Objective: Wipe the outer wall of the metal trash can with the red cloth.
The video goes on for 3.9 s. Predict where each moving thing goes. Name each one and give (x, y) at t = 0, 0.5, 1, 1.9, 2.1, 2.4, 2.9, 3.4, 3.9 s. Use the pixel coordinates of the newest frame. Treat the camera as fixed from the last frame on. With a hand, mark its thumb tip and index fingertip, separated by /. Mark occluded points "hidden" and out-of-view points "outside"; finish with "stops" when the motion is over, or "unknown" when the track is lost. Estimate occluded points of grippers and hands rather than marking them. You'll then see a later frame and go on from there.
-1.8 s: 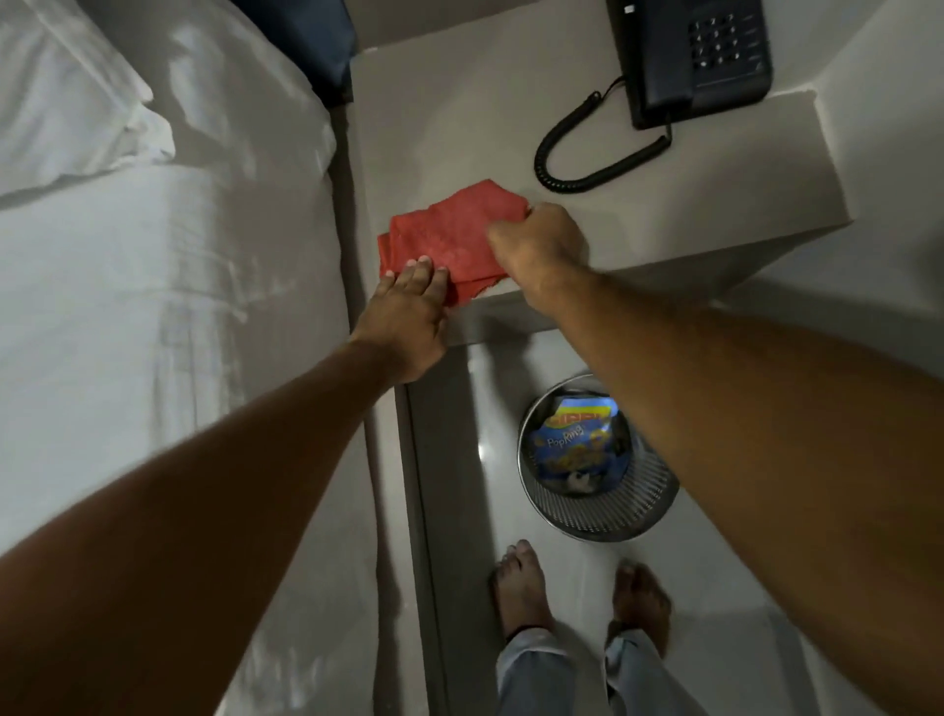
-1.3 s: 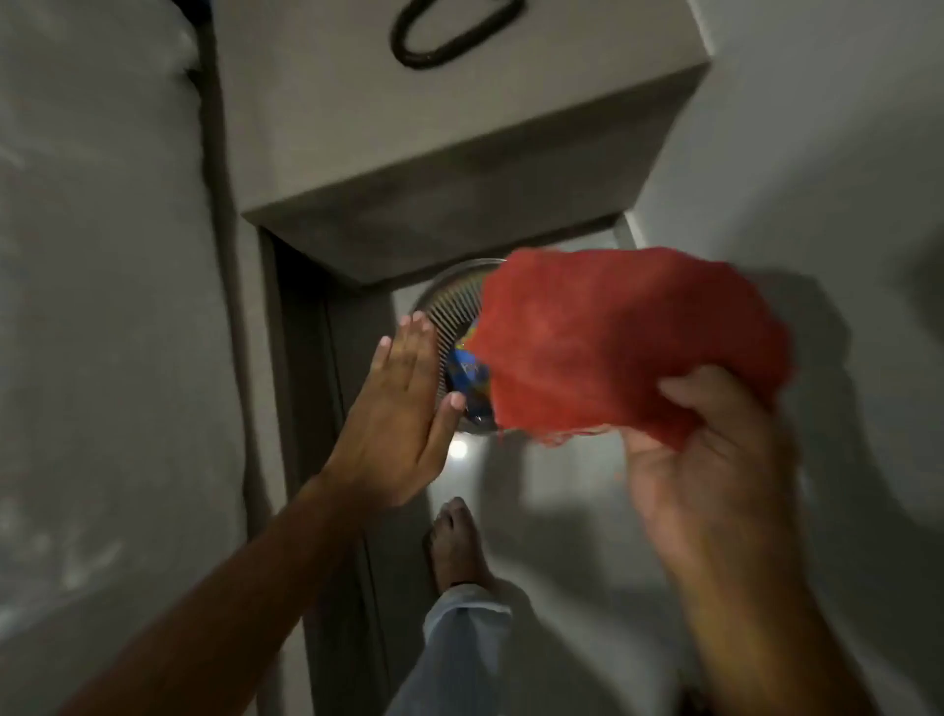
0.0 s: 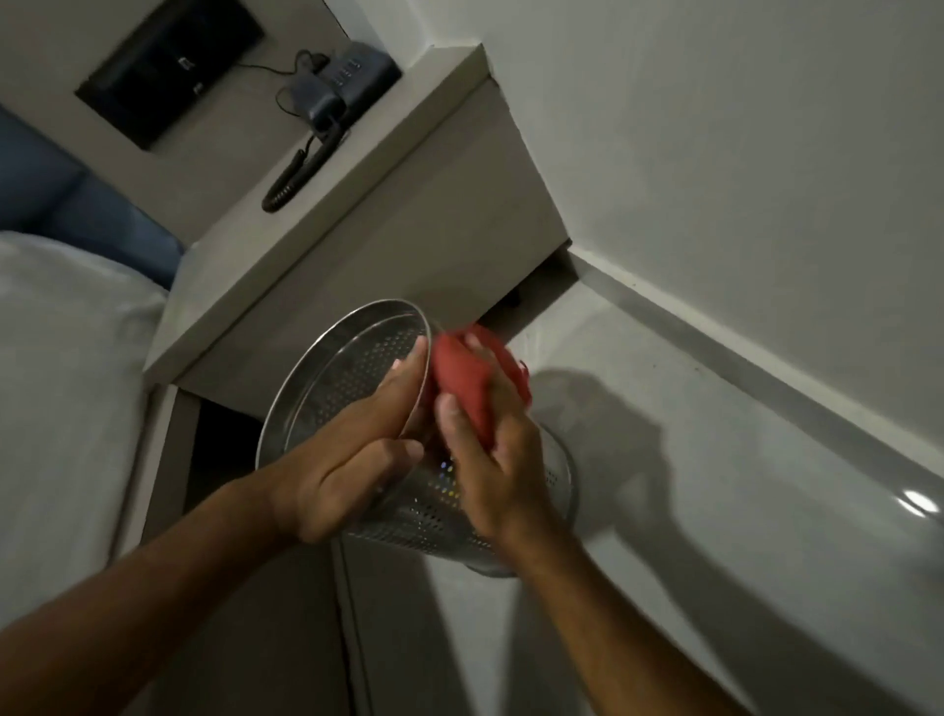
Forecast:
red cloth: (479, 376) (527, 390) (579, 451) (499, 372) (583, 442) (527, 368) (603, 463) (524, 401) (504, 371)
perforated metal trash can: (413, 443) (422, 435) (418, 438) (406, 421) (421, 426) (421, 424) (417, 426) stops
left hand: (412, 440)/(442, 355) (412, 448)/(429, 334) (410, 447)/(426, 338) (421, 416)/(415, 310) (422, 419)/(421, 310) (419, 417)/(415, 308) (415, 399)/(414, 305) (445, 265)/(444, 270) (444, 303)/(458, 301)
right hand: (442, 393)/(469, 336) (492, 396)/(486, 371) (516, 446)/(523, 417) (437, 418)/(466, 355) (535, 440)/(536, 425) (483, 355)/(477, 362) (550, 458)/(572, 476) (435, 415)/(477, 352) (436, 383)/(463, 338)

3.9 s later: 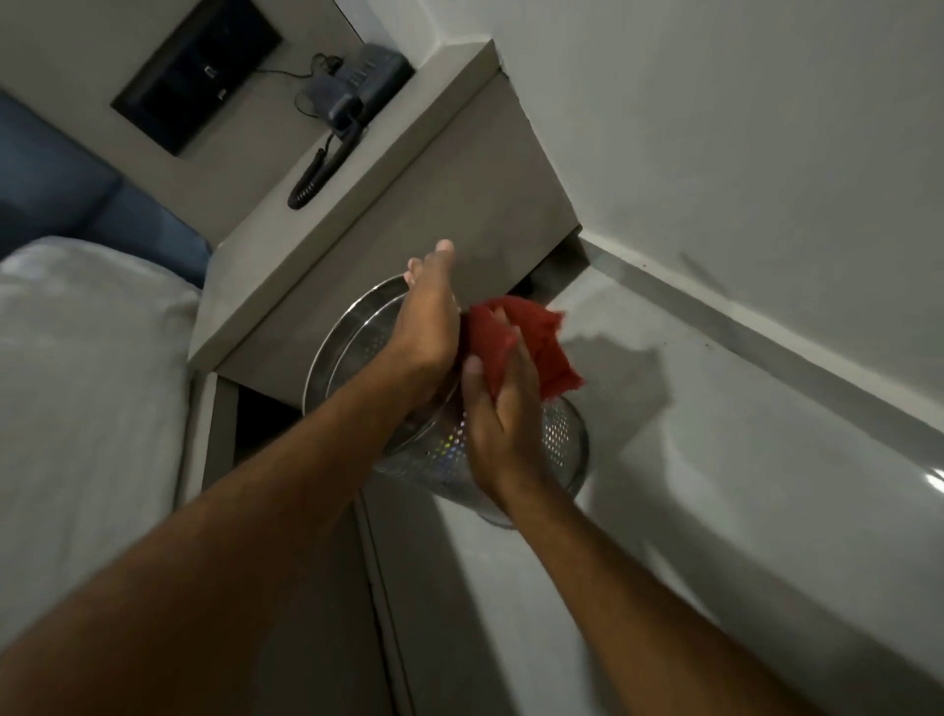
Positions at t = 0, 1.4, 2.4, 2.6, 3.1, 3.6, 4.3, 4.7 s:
red cloth: (524, 344) (531, 352) (548, 382) (525, 369) (519, 364) (540, 378) (537, 357) (595, 443)
perforated metal trash can: (443, 406) (441, 401) (443, 393) (440, 389) (443, 384) (441, 384) (442, 388) (453, 381)
left hand: (469, 280)/(478, 282) (466, 268)/(460, 256) (441, 343)/(457, 280) (440, 323)/(456, 268) (448, 297)/(449, 253) (447, 285)/(444, 257) (454, 311)/(457, 256) (460, 292)/(459, 244)
right hand: (462, 356)/(485, 316) (492, 349)/(513, 323) (488, 372)/(516, 326) (453, 424)/(482, 363) (446, 410)/(481, 349) (457, 361)/(501, 312) (489, 340)/(510, 308) (536, 420)/(568, 395)

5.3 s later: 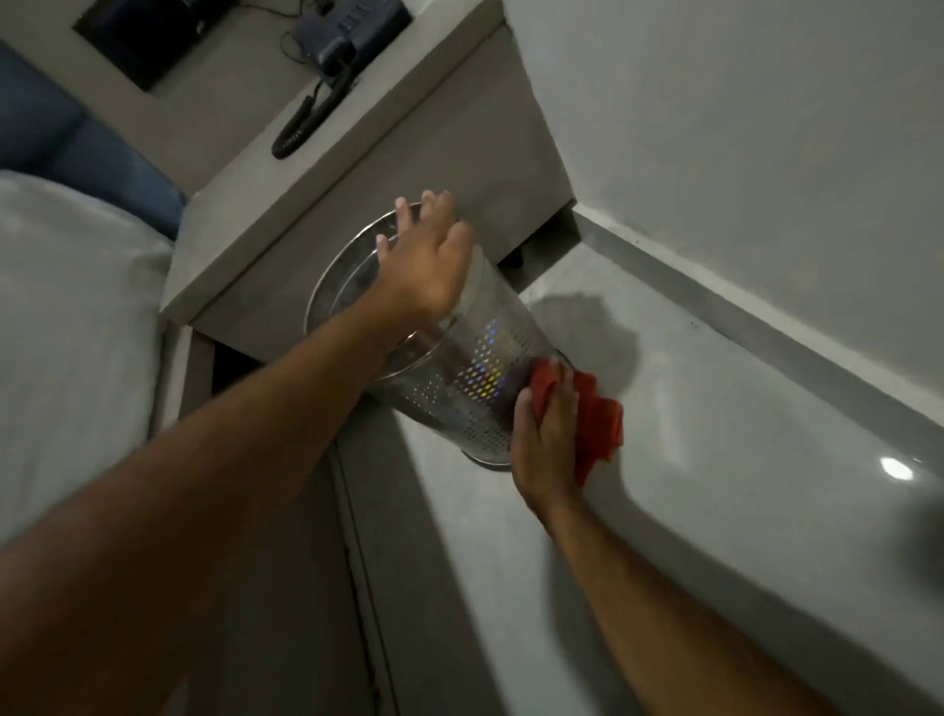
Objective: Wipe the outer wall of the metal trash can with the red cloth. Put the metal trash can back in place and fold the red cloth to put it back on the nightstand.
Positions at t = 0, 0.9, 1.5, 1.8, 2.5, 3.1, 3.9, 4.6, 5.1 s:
red cloth: (583, 418) (578, 387) (575, 450) (568, 348) (540, 313) (538, 264) outside outside (206, 162)
perforated metal trash can: (445, 343) (442, 351) (456, 346) (437, 345) (445, 356) (446, 354) (429, 333) (414, 314) (414, 314)
left hand: (458, 239)/(450, 212) (452, 289)/(471, 237) (458, 276)/(463, 224) (464, 263)/(471, 237) (460, 203)/(455, 229) (445, 187)/(436, 226) outside outside (153, 194)/(151, 187)
right hand: (520, 392)/(555, 367) (515, 398)/(548, 354) (513, 453)/(550, 424) (537, 314)/(534, 309) (467, 327)/(500, 267) (590, 197)/(524, 200) outside outside (250, 133)/(269, 120)

